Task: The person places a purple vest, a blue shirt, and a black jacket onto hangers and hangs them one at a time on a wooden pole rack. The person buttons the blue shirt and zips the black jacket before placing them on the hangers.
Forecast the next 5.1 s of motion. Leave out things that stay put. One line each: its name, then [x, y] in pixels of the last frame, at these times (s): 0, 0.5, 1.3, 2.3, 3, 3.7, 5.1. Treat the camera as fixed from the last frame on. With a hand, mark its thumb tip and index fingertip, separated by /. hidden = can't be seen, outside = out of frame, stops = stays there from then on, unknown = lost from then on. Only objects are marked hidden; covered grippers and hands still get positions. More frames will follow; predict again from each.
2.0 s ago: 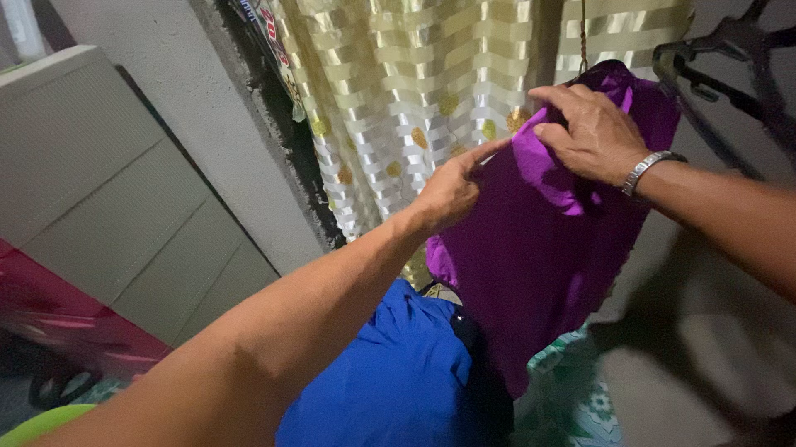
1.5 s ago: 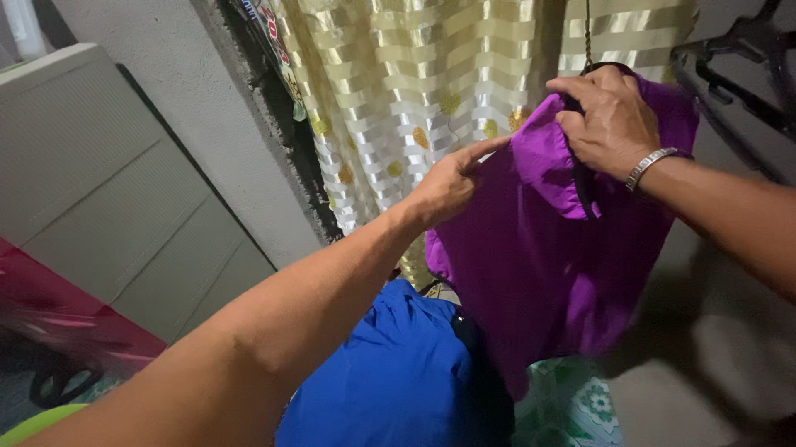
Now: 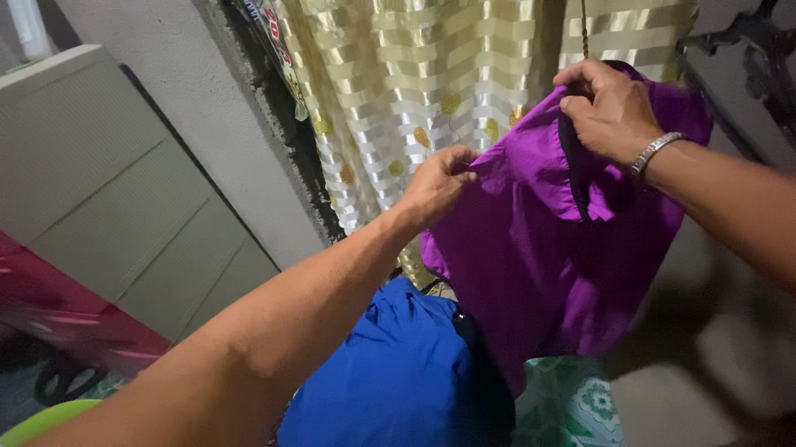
purple vest: [560, 236] [553, 233] [550, 230] [531, 219] [531, 239] [543, 230] [575, 282]
gold wire hanger: [586, 52] [583, 49] [579, 47] hidden [525, 137] [521, 140] [563, 184]
left hand: [477, 175]/[484, 168] [476, 173]/[484, 161] [475, 173]/[486, 161] [454, 165]/[466, 148] [408, 156]/[419, 145] [367, 156]/[365, 145] [479, 128]/[491, 120]
right hand: [567, 103]/[560, 86] [561, 97]/[558, 80] [561, 93]/[556, 79] [520, 58]/[528, 44] [511, 79]/[511, 77] [509, 63]/[519, 67] [603, 169]/[600, 170]

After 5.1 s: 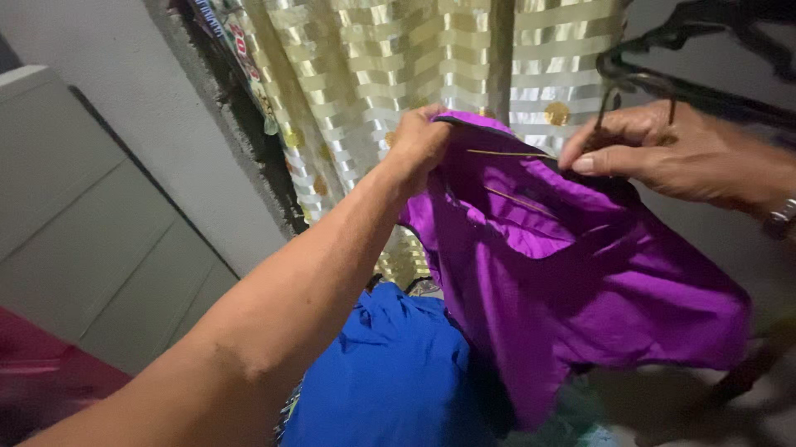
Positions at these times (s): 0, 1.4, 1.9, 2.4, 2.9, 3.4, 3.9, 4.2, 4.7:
purple vest: [560, 273] [565, 258] [494, 256] [475, 247] [510, 248] [526, 234] [523, 216] [522, 198] [522, 193]
gold wire hanger: [541, 180] [558, 136] [578, 118] [602, 95] [591, 211] [554, 241] [539, 209] [538, 191] [546, 204]
left hand: [456, 132]/[467, 123] [473, 104]/[486, 112] [483, 107]/[495, 111] [471, 103]/[478, 102] [527, 111]/[528, 114] [548, 100]/[545, 98] [520, 161]/[502, 115] [512, 185]/[489, 165] [527, 232]/[505, 203]
right hand: [578, 163]/[574, 165] [638, 133]/[622, 135] unknown

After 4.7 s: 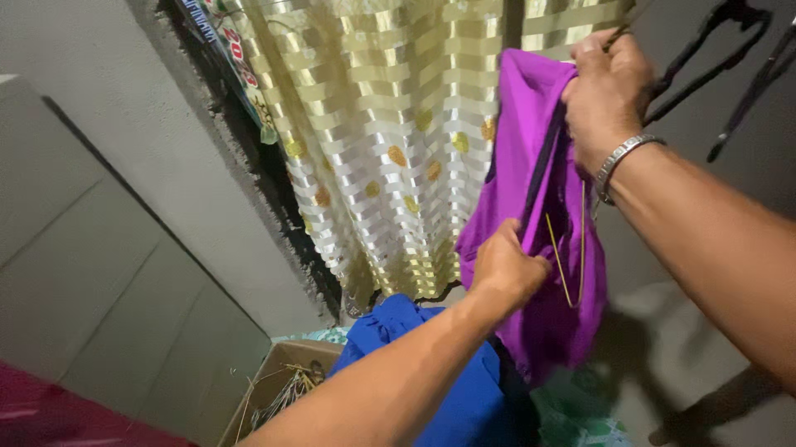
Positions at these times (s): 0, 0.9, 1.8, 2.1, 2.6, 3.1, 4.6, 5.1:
purple vest: [541, 217] [570, 232] [595, 292] [596, 264] [615, 265] [615, 294] outside outside
gold wire hanger: [566, 230] [561, 61] [608, 187] [631, 157] [608, 144] [572, 101] outside outside
left hand: [546, 259]/[519, 226] [545, 267]/[534, 257] [399, 176]/[396, 174] [395, 155]/[392, 150] [496, 112]/[471, 72] [528, 112]/[523, 109] outside outside
right hand: [583, 41]/[579, 50] [537, 80]/[542, 105] [578, 66]/[576, 83] [633, 21]/[639, 36] [622, 25]/[625, 47] [630, 143]/[657, 78] outside outside

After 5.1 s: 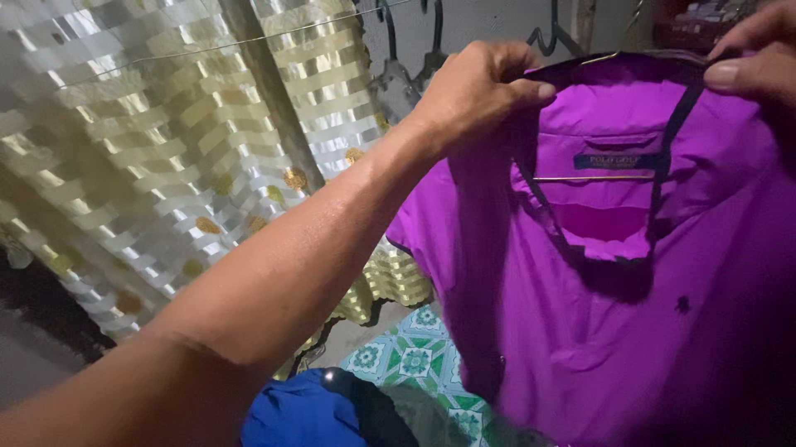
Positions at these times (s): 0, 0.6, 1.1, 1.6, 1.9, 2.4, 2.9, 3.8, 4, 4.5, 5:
purple vest: [597, 279] [644, 254] [691, 256] [715, 263] [728, 250] [765, 234] [708, 192] [646, 210] [641, 214] [628, 213] [591, 225]
gold wire hanger: [603, 161] [649, 153] [721, 139] [764, 146] outside [729, 109] [662, 73] [588, 44] [590, 47] [590, 43] hidden
bunch of black plastic hangers: [423, 77] [423, 77] [423, 77] [423, 77] [448, 84] [441, 86] [436, 87] [432, 89] [431, 91] [443, 88] [449, 76]
left hand: [549, 90]/[541, 77] [609, 95]/[602, 70] [619, 72]/[621, 21] [625, 88]/[630, 32] [587, 107]/[583, 102] [543, 122]/[541, 118] [537, 124]/[533, 119] [532, 128]/[530, 114] [534, 128]/[531, 112] [537, 115]/[552, 78] [491, 122]/[515, 75]
right hand: [717, 78]/[727, 65] [757, 71]/[762, 66] outside outside outside outside outside [604, 62]/[611, 44] [618, 80]/[623, 53] [623, 72]/[629, 50] [560, 62]/[582, 64]

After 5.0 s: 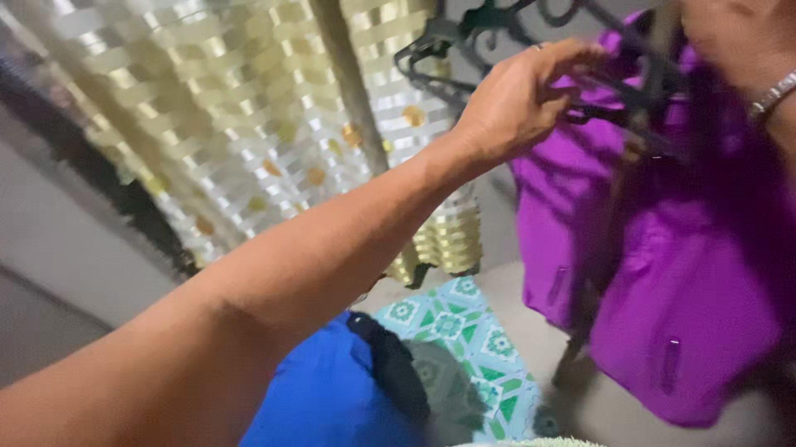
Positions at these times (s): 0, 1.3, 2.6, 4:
blue shirt: [330, 391] [364, 387] [257, 350] [205, 311]
left hand: [561, 102]/[601, 49] [284, 340]/[283, 323] [213, 293]/[235, 289] [241, 218]/[231, 193]
right hand: [677, 36]/[706, 42] [406, 345]/[407, 324] [318, 259]/[309, 259] [329, 112]/[327, 107]

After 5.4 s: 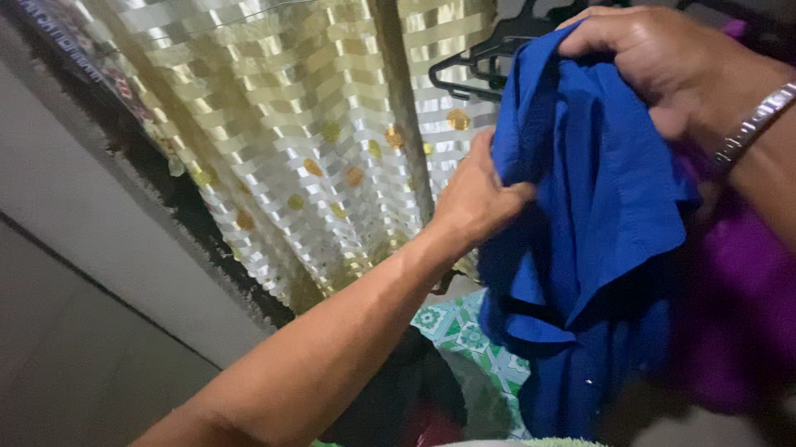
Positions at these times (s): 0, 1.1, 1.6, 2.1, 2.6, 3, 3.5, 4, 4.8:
blue shirt: [585, 236] [560, 277] [569, 259] [605, 262] [586, 272] [577, 258] [598, 257] [588, 277] [553, 266]
left hand: [535, 185]/[503, 126] [479, 101]/[510, 120] [465, 174]/[481, 173] [574, 215]/[561, 179] [526, 129]/[536, 131] [513, 104]/[520, 111] [508, 113]/[511, 118] [525, 133]/[531, 143] [507, 123]/[510, 130]
right hand: [568, 41]/[549, 48] [670, 165]/[667, 150] [662, 76]/[655, 71] [614, 77]/[600, 72] [652, 162]/[654, 128] [671, 126]/[692, 97] [678, 71]/[677, 71] [667, 115]/[667, 103] [618, 151]/[626, 150]

